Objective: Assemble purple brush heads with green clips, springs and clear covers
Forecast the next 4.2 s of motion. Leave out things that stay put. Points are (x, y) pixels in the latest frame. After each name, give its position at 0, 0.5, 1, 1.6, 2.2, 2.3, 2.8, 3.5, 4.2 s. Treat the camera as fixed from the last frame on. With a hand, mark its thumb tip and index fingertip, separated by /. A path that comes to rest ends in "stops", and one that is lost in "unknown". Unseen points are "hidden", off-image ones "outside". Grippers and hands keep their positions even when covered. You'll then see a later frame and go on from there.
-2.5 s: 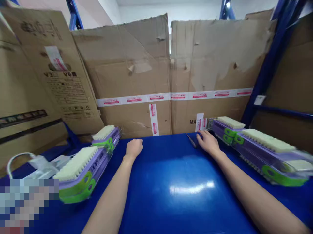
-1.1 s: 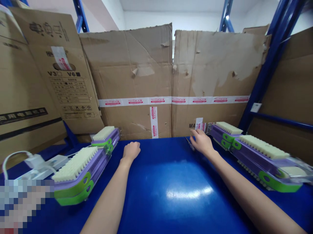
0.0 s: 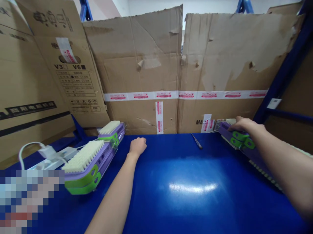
purple and green brush with white bristles: hidden (219, 126) (175, 142) (177, 146) (172, 149) (171, 149) (177, 141) (171, 143) (167, 145)
clear plastic cover: hidden (204, 123) (163, 137) hidden hidden hidden hidden (184, 143) (181, 145)
left hand: (141, 144)/(144, 146) (142, 144)/(144, 146) (143, 143)/(145, 145) (147, 143)/(149, 145) (145, 141)/(147, 143) (145, 140)/(147, 143) (148, 140)/(151, 139) (169, 151)/(165, 135) (171, 156)/(166, 137)

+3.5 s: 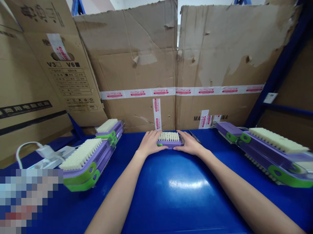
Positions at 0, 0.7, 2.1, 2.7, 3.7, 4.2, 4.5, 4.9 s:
purple and green brush with white bristles: (169, 140) (165, 142) (154, 138) stops
small cream insert with green end: hidden (179, 141) (168, 138) stops
left hand: (167, 148)/(163, 132) (169, 153)/(164, 134) (160, 145)/(153, 133) (165, 142)/(157, 131) (167, 142)/(162, 130) stops
right hand: (174, 148)/(175, 130) (176, 152)/(173, 132) (179, 139)/(182, 131) unknown

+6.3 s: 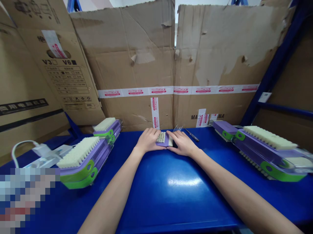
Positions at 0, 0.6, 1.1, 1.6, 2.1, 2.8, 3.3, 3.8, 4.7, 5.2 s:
purple and green brush with white bristles: (159, 140) (159, 140) (154, 137) (154, 133) (152, 134) (150, 133) (150, 134) (149, 136) (147, 138) (147, 138)
small dark-handled screwdriver: (192, 135) (192, 135) (190, 133) (190, 133) (178, 128) (177, 132) (176, 132) (177, 133) (174, 138) (175, 138)
small cream insert with green end: (171, 141) (170, 142) (166, 137) (165, 133) (164, 133) (163, 134) (163, 134) (163, 135) stops
left hand: (166, 148)/(160, 135) (166, 149)/(160, 134) (160, 142)/(157, 130) (161, 140)/(156, 128) (162, 138)/(154, 130) (162, 138)/(153, 126) (162, 138)/(153, 128) (165, 140)/(157, 129) (162, 138)/(161, 131) (163, 138)/(162, 134)
right hand: (168, 148)/(166, 132) (167, 148)/(165, 136) (183, 131)/(185, 122) (191, 133)/(190, 130) (182, 131)/(177, 128) (178, 132)/(173, 132) (178, 132)/(173, 133) (180, 132)/(176, 132) (172, 138)/(170, 141) (173, 139)/(170, 139)

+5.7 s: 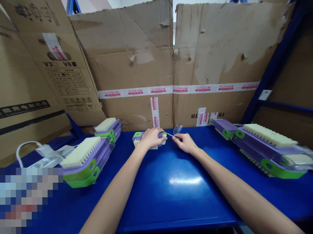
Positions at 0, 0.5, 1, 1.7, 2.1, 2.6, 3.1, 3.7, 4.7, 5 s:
purple and green brush with white bristles: (148, 139) (147, 138) (147, 138) (146, 139) (145, 139) (146, 138) (142, 137) (140, 133) stops
small dark-handled screwdriver: (175, 136) (177, 137) (176, 139) (175, 145) stops
small cream insert with green end: (164, 138) (167, 137) (169, 136) (179, 127) (178, 128) (176, 132) (180, 131) (183, 130) stops
left hand: (166, 138)/(164, 133) (166, 139)/(167, 135) (168, 139)/(172, 135) (168, 140)/(170, 133) (168, 140)/(170, 133) (168, 141)/(170, 133) (159, 133)/(154, 126) (152, 133)/(144, 127) stops
right hand: (173, 137)/(172, 141) (176, 139)/(176, 138) (170, 141)/(168, 130) (178, 130)/(179, 121) (177, 128)/(177, 123) (176, 131)/(175, 127) (183, 133)/(179, 130) (168, 141)/(168, 138) (139, 195)/(145, 196) (173, 130)/(175, 135)

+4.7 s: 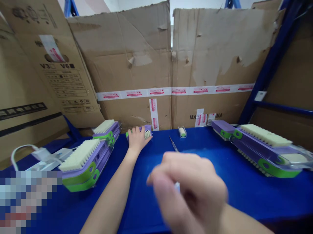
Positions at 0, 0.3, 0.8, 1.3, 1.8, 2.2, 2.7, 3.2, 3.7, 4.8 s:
purple and green brush with white bristles: (140, 134) (140, 134) (147, 135) (149, 132) (150, 133) (152, 134) (153, 133) (153, 134) (159, 128) (154, 128)
left hand: (150, 135)/(142, 127) (151, 135)/(144, 127) (153, 136)/(148, 128) (151, 132)/(146, 126) (145, 127)/(144, 134) (158, 137)/(147, 128) (156, 139)/(148, 129) (157, 141)/(150, 128) (153, 127)/(148, 124) (143, 115)/(145, 116)
right hand: (139, 197)/(145, 198) (171, 131)/(174, 136) (189, 130)/(190, 133) (191, 130)/(191, 131) (191, 131)/(191, 132) (190, 131)/(190, 132) (182, 132)/(183, 129) (171, 137)/(170, 133) (174, 129)/(178, 121) (165, 133)/(157, 139)

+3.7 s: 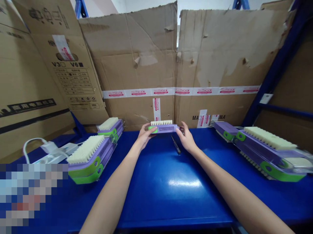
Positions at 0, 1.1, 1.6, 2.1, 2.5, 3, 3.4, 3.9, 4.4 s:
purple and green brush with white bristles: (162, 127) (157, 127) (154, 130) (152, 130) (154, 130) (150, 128) (161, 130) (143, 127) (145, 126)
metal spring with green clip: hidden hidden hidden hidden hidden hidden (172, 141) (171, 132) (179, 127)
left hand: (156, 126)/(151, 123) (147, 114)/(149, 115) (143, 117)/(146, 118) (139, 117)/(145, 120) (142, 117)/(145, 120) (134, 117)/(140, 120) (151, 117)/(147, 117) (129, 120)/(130, 127) (146, 127)/(132, 123)
right hand: (177, 129)/(181, 121) (168, 133)/(160, 138) (166, 138)/(165, 136) (164, 139)/(162, 139) (167, 137)/(165, 136) (167, 135)/(163, 137) (168, 136)/(162, 137) (179, 131)/(177, 129) (188, 125)/(188, 127)

